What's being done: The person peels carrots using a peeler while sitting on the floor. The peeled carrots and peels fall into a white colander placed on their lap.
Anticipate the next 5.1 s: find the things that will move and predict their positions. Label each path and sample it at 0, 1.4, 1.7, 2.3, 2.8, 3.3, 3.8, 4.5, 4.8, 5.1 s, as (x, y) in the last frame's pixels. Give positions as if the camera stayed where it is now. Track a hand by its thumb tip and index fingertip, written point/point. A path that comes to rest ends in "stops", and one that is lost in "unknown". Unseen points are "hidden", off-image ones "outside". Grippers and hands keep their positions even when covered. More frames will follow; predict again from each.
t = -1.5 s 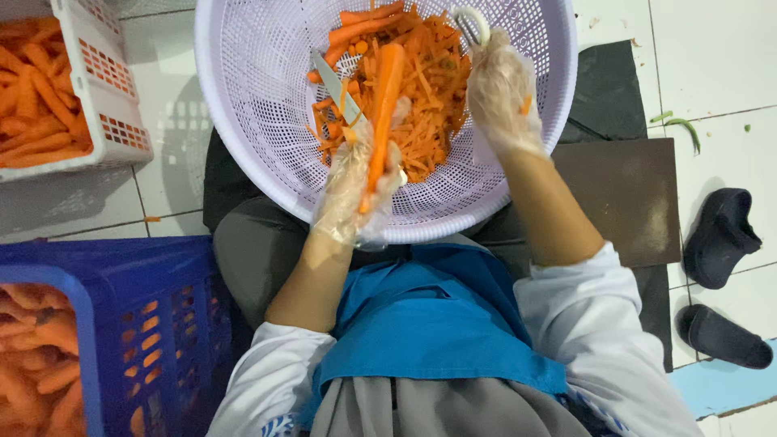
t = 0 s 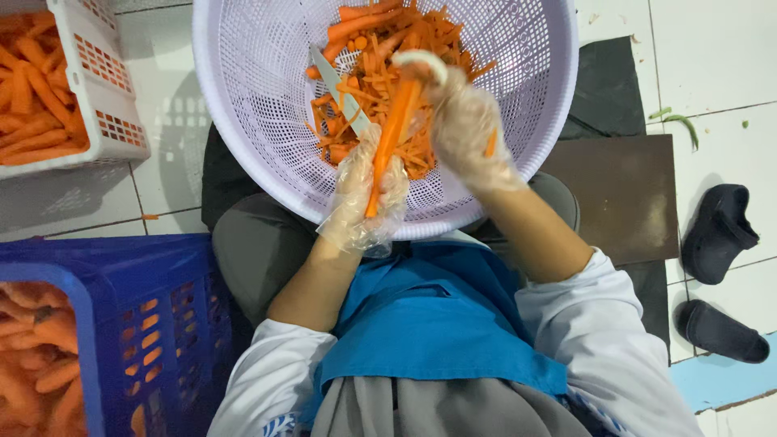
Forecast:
white peeler: (427, 61) (428, 66) (426, 62) (486, 27) (485, 37) (488, 33) (510, 14) (499, 27) (474, 38) (444, 65)
long thick carrot: (390, 140) (387, 135) (394, 144) (404, 113) hidden hidden hidden hidden hidden hidden
long slender carrot: (361, 24) (361, 24) (361, 24) (361, 24) (361, 24) hidden hidden (395, 22) (449, 50) (420, 125)
left hand: (361, 136)/(386, 153) (363, 131)/(382, 133) (375, 133)/(392, 144) (399, 146)/(383, 93) (187, 22)/outside (372, 17)/outside (386, 47)/(367, 14) (394, 25)/(382, 18) (411, 47)/(429, 34) (393, 119)/(413, 116)
right hand: (448, 75)/(428, 80) (443, 88)/(438, 77) (442, 81)/(449, 86) (464, 73)/(462, 58) (463, 79)/(460, 74) (475, 71)/(465, 68) (482, 48)/(485, 51) (481, 55)/(476, 63) (475, 63)/(463, 60) (455, 81)/(441, 85)

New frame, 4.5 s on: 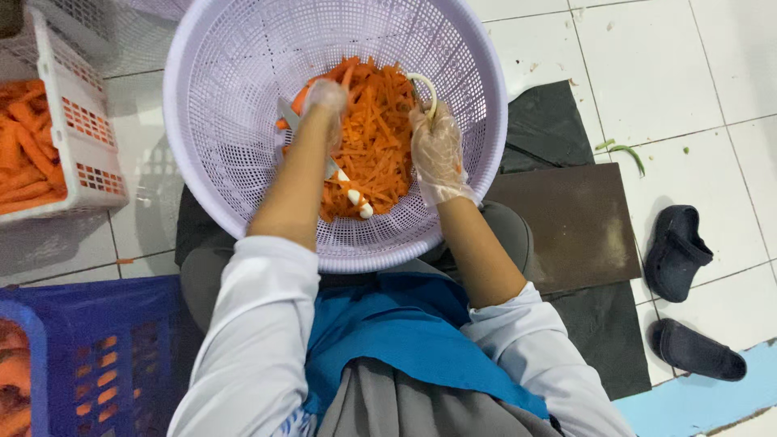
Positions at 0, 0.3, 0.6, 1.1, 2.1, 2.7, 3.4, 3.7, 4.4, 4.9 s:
white peeler: (429, 86) (399, 98) (375, 121) (336, 184) (405, 94) (358, 128) (351, 141) (388, 92) (397, 91) (391, 106)
long slender carrot: (340, 87) (366, 110) (350, 173) (336, 169) (347, 184) (335, 188) (332, 193) (329, 176) (328, 183) (343, 191)
left hand: (351, 87)/(342, 82) (347, 108)/(364, 97) (333, 168)/(354, 164) (316, 185)/(336, 170) (318, 194)/(346, 180) (317, 194)/(338, 195) (315, 190)/(342, 175) (312, 186)/(339, 173) (311, 188)/(335, 174) (324, 194)/(349, 180)
right hand: (416, 110)/(414, 116) (402, 118)/(394, 116) (385, 133)/(377, 137) (345, 190)/(351, 183) (408, 108)/(409, 121) (366, 139)/(378, 146) (361, 145)/(366, 148) (392, 111)/(389, 121) (394, 118)/(393, 123) (400, 131)/(392, 135)

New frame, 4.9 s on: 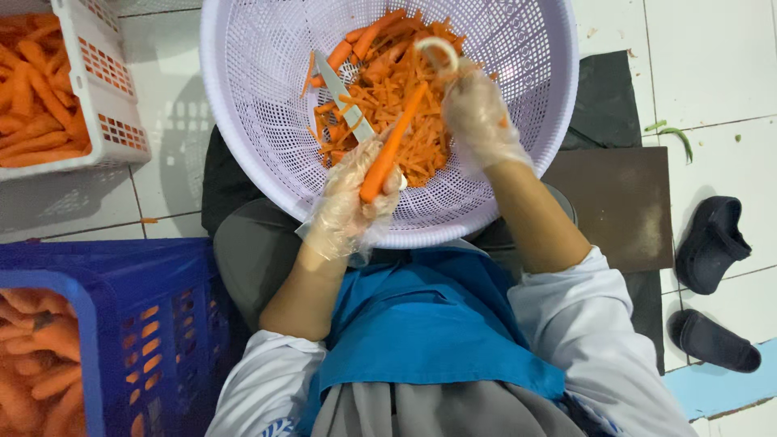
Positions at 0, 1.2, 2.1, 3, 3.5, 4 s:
white peeler: (446, 49) (439, 57) (392, 132) (451, 44) (426, 60) (410, 79)
left hand: (370, 146)/(396, 131) (373, 138)/(395, 151) (364, 138)/(384, 166) (369, 148)/(403, 153) (377, 145)/(396, 155) (368, 142)/(394, 148)
right hand: (454, 79)/(441, 83) (447, 86)/(451, 86) (401, 131)/(398, 119) (449, 61)/(451, 60) (436, 87)/(457, 94) (419, 100)/(428, 99)

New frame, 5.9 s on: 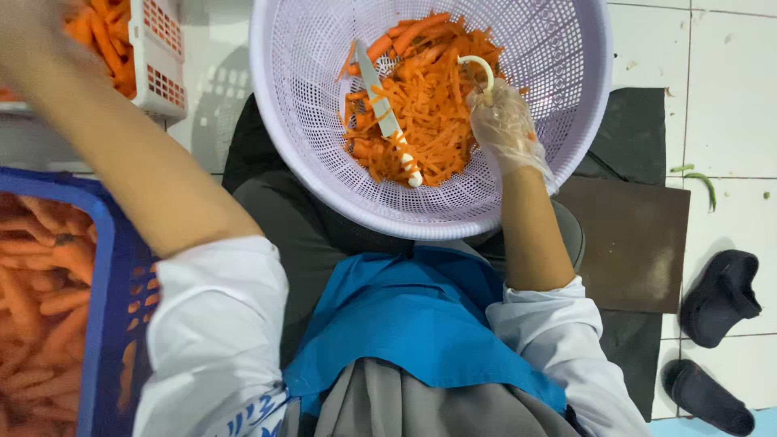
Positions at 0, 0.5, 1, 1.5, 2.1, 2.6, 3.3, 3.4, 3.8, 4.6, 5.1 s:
white peeler: (484, 67) (496, 58) (520, 49) (427, 121) (413, 134) (487, 63) (461, 96) (409, 160) (465, 88) (412, 118) (412, 140)
short curved carrot: (376, 50) (403, 12) outside (431, 117) (396, 137) (411, 142) (400, 145) (396, 143) (406, 155) (394, 150) (399, 146)
right hand: (476, 95)/(482, 97) (485, 89)/(480, 95) (506, 71)/(501, 68) (441, 136)/(441, 134) (433, 148)/(416, 134) (476, 94)/(469, 100) (458, 114)/(453, 120) (422, 158)/(428, 155) (465, 102)/(467, 112) (424, 132)/(425, 136) (431, 148)/(428, 141)

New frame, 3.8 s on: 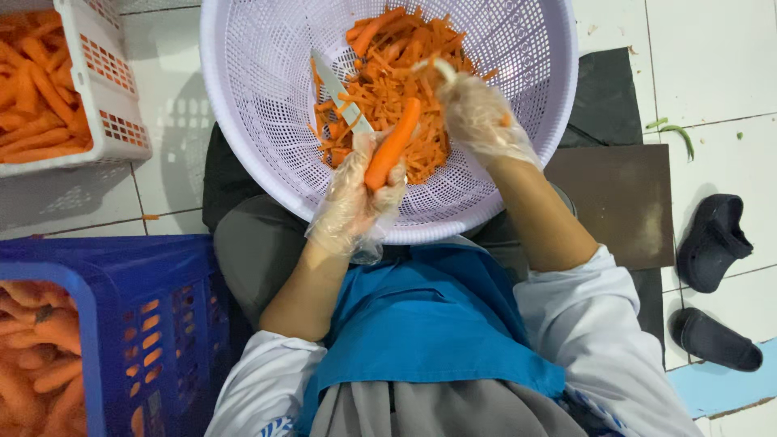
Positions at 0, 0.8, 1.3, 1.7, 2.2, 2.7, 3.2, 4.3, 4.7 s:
white peeler: (443, 69) (394, 105) (397, 128) (469, 44) (410, 85) (481, 38) (463, 35) (405, 113) (500, 17)
short curved carrot: (395, 143) (380, 140) (385, 136) (384, 139) (388, 135) (360, 56) hidden (402, 105) (407, 122)
left hand: (359, 139)/(399, 131) (359, 129)/(388, 131) (359, 129)/(388, 127) (354, 136)/(394, 127) (368, 135)/(398, 135) (326, 34)/(336, 27) (369, 49)/(358, 43) (378, 112)/(400, 97) (381, 116)/(412, 111)
right hand: (445, 83)/(448, 93) (408, 119)/(409, 123) (417, 134)/(414, 127) (456, 79)/(457, 78) (426, 105)/(430, 105) (474, 61)/(455, 75) (461, 56)/(462, 62) (419, 126)/(420, 113) (478, 45)/(480, 65)

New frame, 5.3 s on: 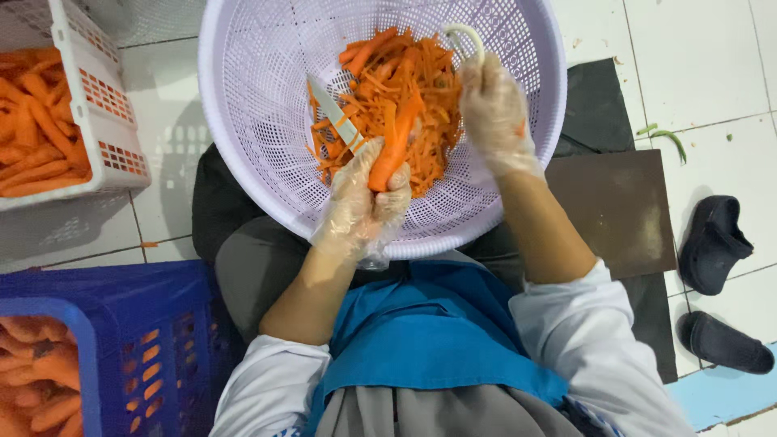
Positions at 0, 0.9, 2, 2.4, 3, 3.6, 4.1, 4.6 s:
white peeler: (474, 36) (433, 57) (480, 50) (432, 88) (463, 61) (402, 135) (397, 129) (391, 143)
short curved carrot: (396, 142) (397, 163) (386, 163) (383, 162) (385, 163) (392, 164) (396, 154) (384, 150)
left hand: (373, 136)/(407, 132) (378, 124)/(405, 108) (376, 128)/(407, 126) (364, 129)/(393, 116) (367, 134)/(398, 125) (370, 134)/(391, 109) (384, 141)/(389, 103) (374, 140)/(396, 139)
right hand: (464, 62)/(460, 78) (415, 117)/(410, 110) (466, 87)/(452, 97) (442, 109)/(430, 115) (454, 86)/(444, 96) (412, 136)/(422, 136) (414, 135)/(427, 141) (411, 135)/(409, 132)

